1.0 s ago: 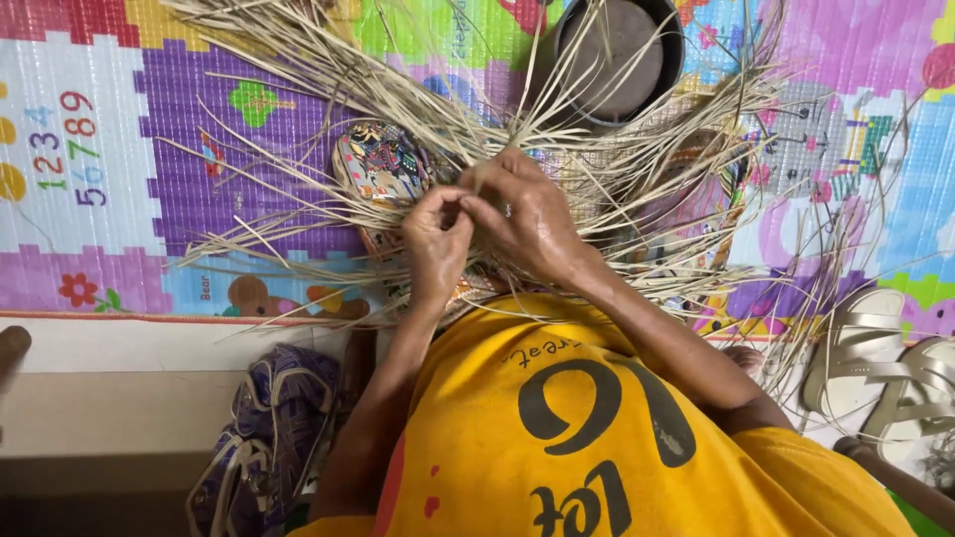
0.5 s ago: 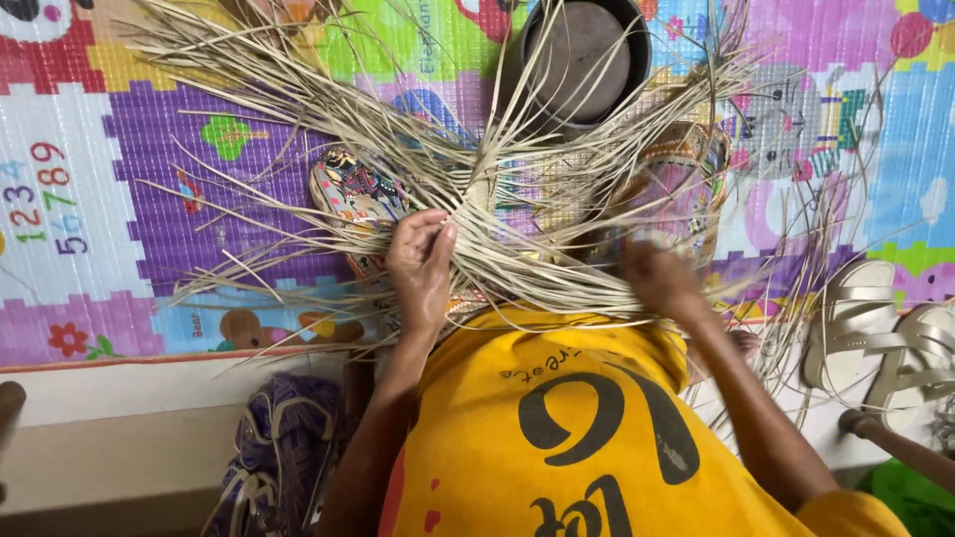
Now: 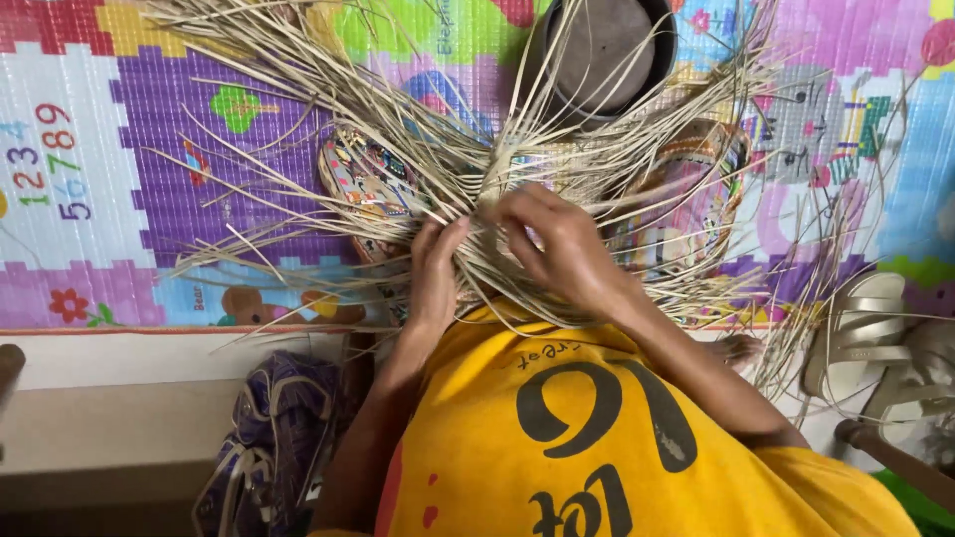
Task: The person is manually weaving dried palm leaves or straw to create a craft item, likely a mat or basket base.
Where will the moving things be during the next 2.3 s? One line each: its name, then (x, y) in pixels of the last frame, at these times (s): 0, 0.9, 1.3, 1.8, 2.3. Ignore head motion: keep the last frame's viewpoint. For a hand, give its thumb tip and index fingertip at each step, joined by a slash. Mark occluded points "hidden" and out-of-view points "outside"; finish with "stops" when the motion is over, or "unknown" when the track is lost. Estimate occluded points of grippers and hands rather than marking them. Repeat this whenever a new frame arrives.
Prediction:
left hand: (466, 224)/(464, 223) (482, 214)/(476, 203) (464, 214)/(441, 198) (442, 211)/(439, 210) (438, 230)/(440, 237)
right hand: (511, 231)/(499, 229) (484, 230)/(489, 226) (365, 425)/(356, 391) (483, 209)/(469, 201) (496, 244)/(489, 229)

